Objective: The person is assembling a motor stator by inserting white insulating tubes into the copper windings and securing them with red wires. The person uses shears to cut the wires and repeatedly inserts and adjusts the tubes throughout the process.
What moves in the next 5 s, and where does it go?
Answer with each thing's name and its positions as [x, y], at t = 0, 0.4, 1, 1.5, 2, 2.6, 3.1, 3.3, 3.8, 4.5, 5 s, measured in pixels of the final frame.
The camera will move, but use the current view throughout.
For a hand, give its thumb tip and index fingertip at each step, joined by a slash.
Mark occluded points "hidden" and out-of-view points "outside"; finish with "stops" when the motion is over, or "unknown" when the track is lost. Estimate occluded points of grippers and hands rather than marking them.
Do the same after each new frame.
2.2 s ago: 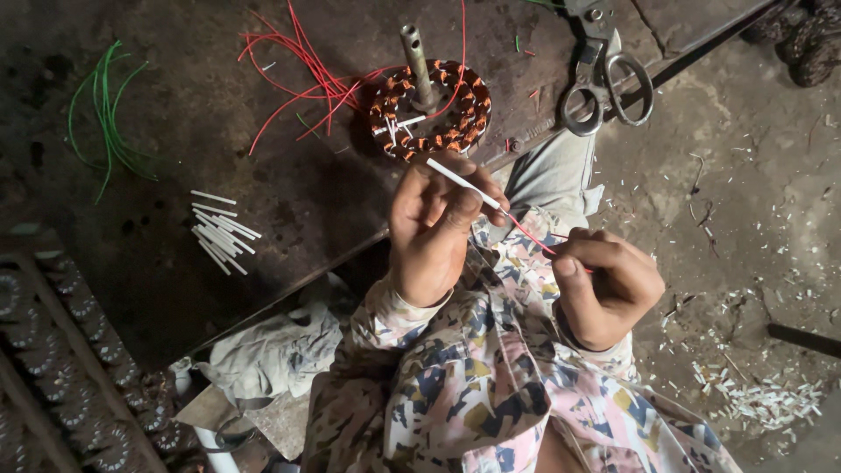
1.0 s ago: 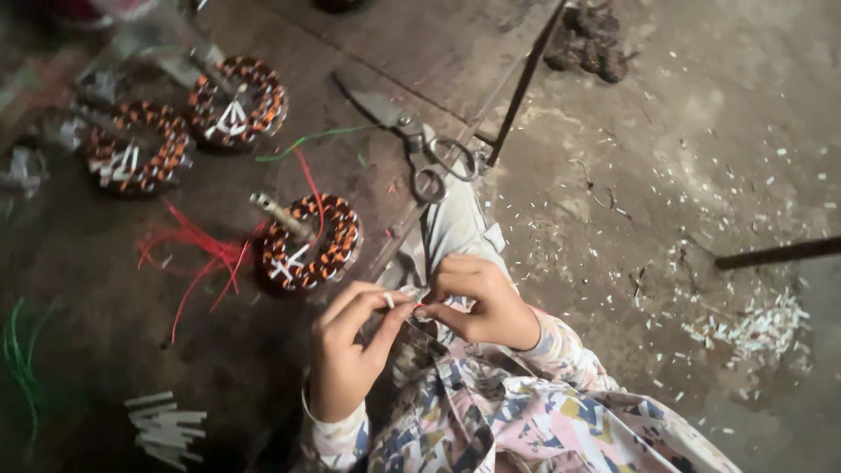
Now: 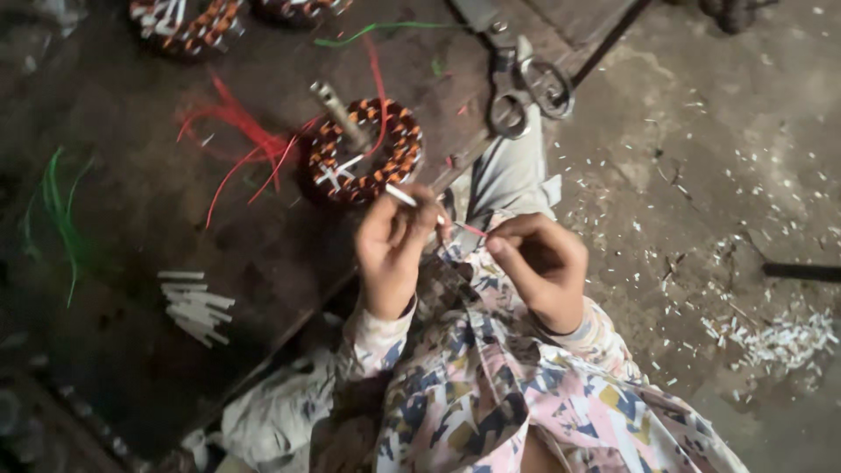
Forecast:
white insulating tube: [406, 198] [420, 204] [427, 210] [467, 219] [474, 219] [464, 236] hidden hidden hidden hidden hidden
red wire: [478, 233] [475, 236] [480, 234] [499, 278] [509, 274] [455, 225] [437, 219] [392, 201] hidden hidden hidden
left hand: [434, 209]/[432, 202] [432, 211]/[423, 192] [438, 218]/[429, 195] [473, 233]/[469, 206] [477, 227]/[471, 198] [443, 231]/[440, 218] [344, 199]/[324, 185] [324, 186]/[310, 169] [352, 227]/[340, 222] [355, 241]/[343, 231] [363, 236]/[347, 226]
right hand: [494, 247]/[497, 242] [494, 248]/[500, 244] [495, 246]/[502, 242] [487, 242]/[513, 213] [498, 229]/[507, 183] [473, 242]/[470, 232] [446, 225]/[445, 223] [405, 206]/[404, 201] [411, 198]/[414, 194] [376, 224]/[374, 216] [376, 225]/[366, 208]

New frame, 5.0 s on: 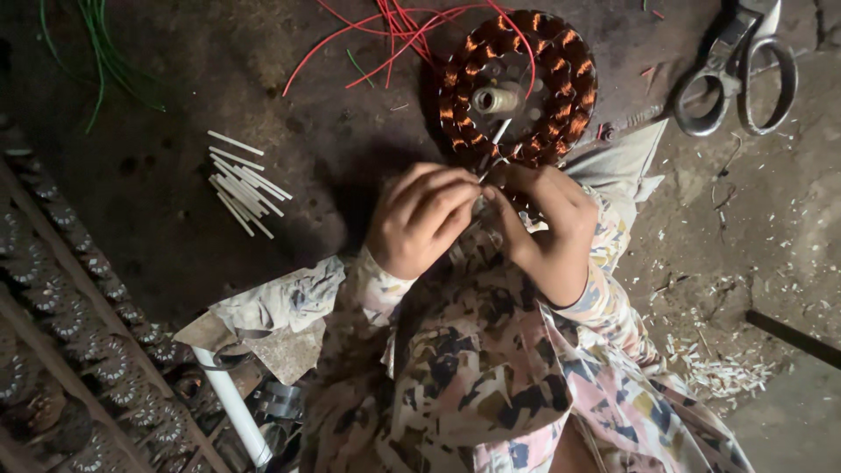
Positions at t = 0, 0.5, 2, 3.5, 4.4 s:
right hand: [495, 192]/[499, 172] [511, 203]/[506, 169] [503, 193]/[507, 180] stops

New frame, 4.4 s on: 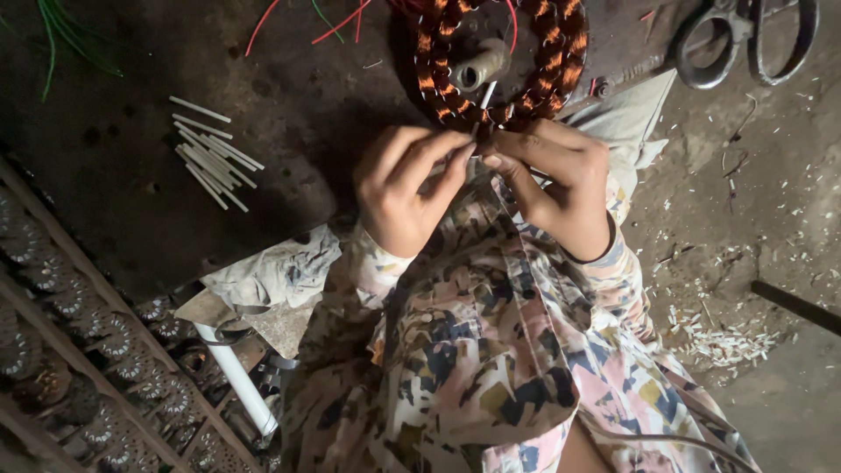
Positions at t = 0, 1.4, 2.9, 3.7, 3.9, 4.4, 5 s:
left hand: [467, 154]/[462, 141] [471, 175]/[467, 161] [465, 163]/[460, 148] [479, 174]/[475, 155] [472, 153]/[466, 137] [471, 157]/[464, 141] [478, 169]/[471, 153]

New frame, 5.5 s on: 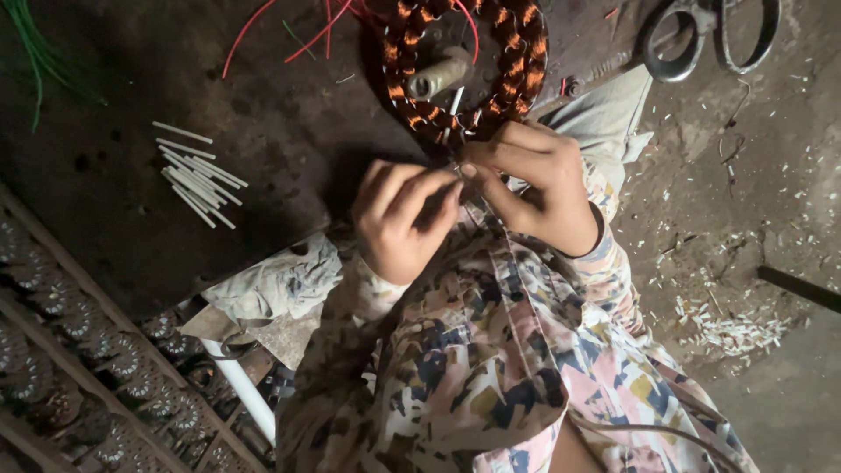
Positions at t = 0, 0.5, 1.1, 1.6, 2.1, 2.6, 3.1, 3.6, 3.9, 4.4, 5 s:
large metal shears: [710, 13] [710, 13] [710, 13] [710, 13] [710, 13] [710, 13] [710, 13] [710, 13] [710, 13] [693, 21] [715, 78]
left hand: [456, 180]/[450, 166] [457, 182]/[451, 168] [445, 172]/[436, 159] [446, 168]/[435, 157] [444, 171]/[434, 160] [447, 174]/[437, 159] [442, 169]/[435, 150] [454, 170]/[444, 155] [449, 168]/[445, 163] [447, 166]/[445, 154] [452, 177]/[442, 166]
right hand: [480, 173]/[468, 158] [478, 171]/[468, 156] [478, 172]/[467, 158] [477, 170]/[467, 156] [477, 172]/[466, 159] [476, 175]/[464, 161] [478, 175]/[466, 161] [474, 172]/[473, 162] [477, 169]/[470, 158] [656, 40]/outside [661, 146]/[669, 153]

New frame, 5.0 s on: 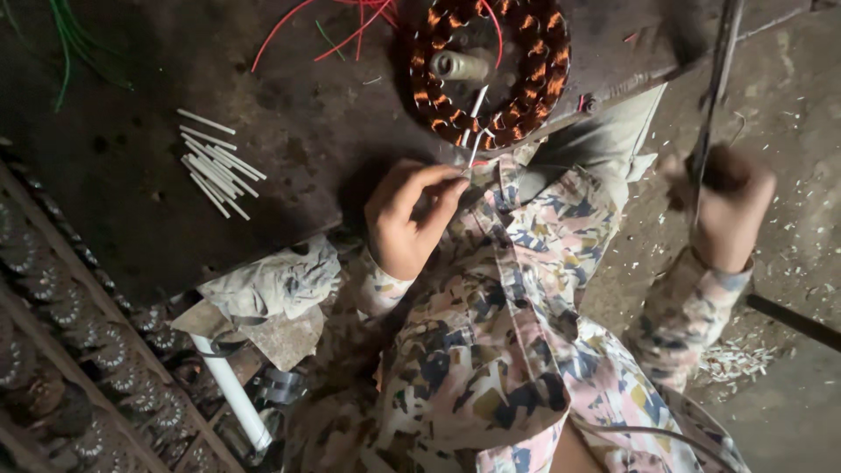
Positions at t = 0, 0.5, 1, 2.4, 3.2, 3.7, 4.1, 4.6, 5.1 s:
white insulating tube: hidden hidden hidden [521, 194] [539, 199] hidden hidden hidden [526, 189]
red wire: [482, 162] [469, 165] [465, 166] [481, 176] [514, 191] [514, 189] [513, 190] hidden hidden
copper-wound stator with shaft: [489, 71] [489, 71] [489, 71] [475, 71] [510, 91] [511, 83] stops
large metal shears: [714, 99] [553, 239] [547, 229] [682, 6] [684, 45] stops
left hand: [458, 183]/[449, 172] [445, 183]/[439, 172] [437, 183]/[431, 171] [444, 169]/[438, 157] [469, 178]/[483, 168] [484, 187]/[505, 171] [491, 187]/[504, 171] stops
right hand: [662, 162]/[670, 171] [544, 281]/[558, 244] [532, 273]/[556, 233] [629, 137]/[681, 105] [545, 229]/[565, 205] [539, 216]/[549, 193] [538, 215]/[539, 196] [534, 213]/[533, 193] [520, 204]/[536, 189]

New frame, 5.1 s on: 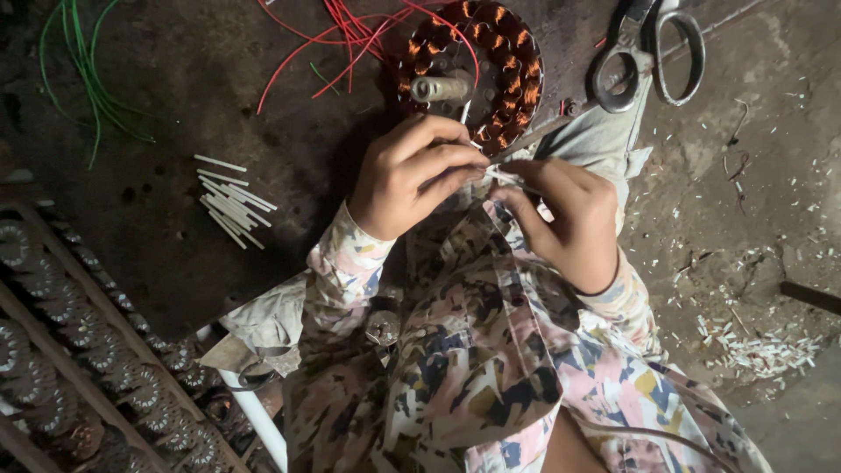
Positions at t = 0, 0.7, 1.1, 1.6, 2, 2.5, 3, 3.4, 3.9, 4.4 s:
white insulating tube: [507, 177] [507, 179] [518, 178] [503, 184] [501, 188] [486, 181] [473, 186] [460, 175] [468, 166] [458, 179]
red wire: hidden hidden [480, 171] [478, 171] [474, 171] [509, 211] [493, 240] [477, 250] [504, 268] [471, 252]
copper-wound stator with shaft: [469, 78] [469, 81] [464, 85] [466, 88] [463, 91] [472, 93] stops
left hand: [470, 175]/[477, 157] [476, 177]/[476, 161] [461, 165]/[468, 151] [460, 165]/[458, 153] [461, 167]/[459, 153] [467, 181]/[467, 152] [468, 184]/[463, 163] [459, 173]/[456, 163] [457, 173]/[462, 148] [444, 169]/[484, 149]
right hand: [502, 192]/[515, 176] [518, 189]/[527, 181] [530, 186]/[546, 177] [509, 197]/[524, 187] [526, 216]/[532, 196] [516, 231]/[513, 203] [533, 281]/[525, 272] [530, 313]/[517, 303] [555, 321]/[530, 310] [491, 217]/[502, 203]

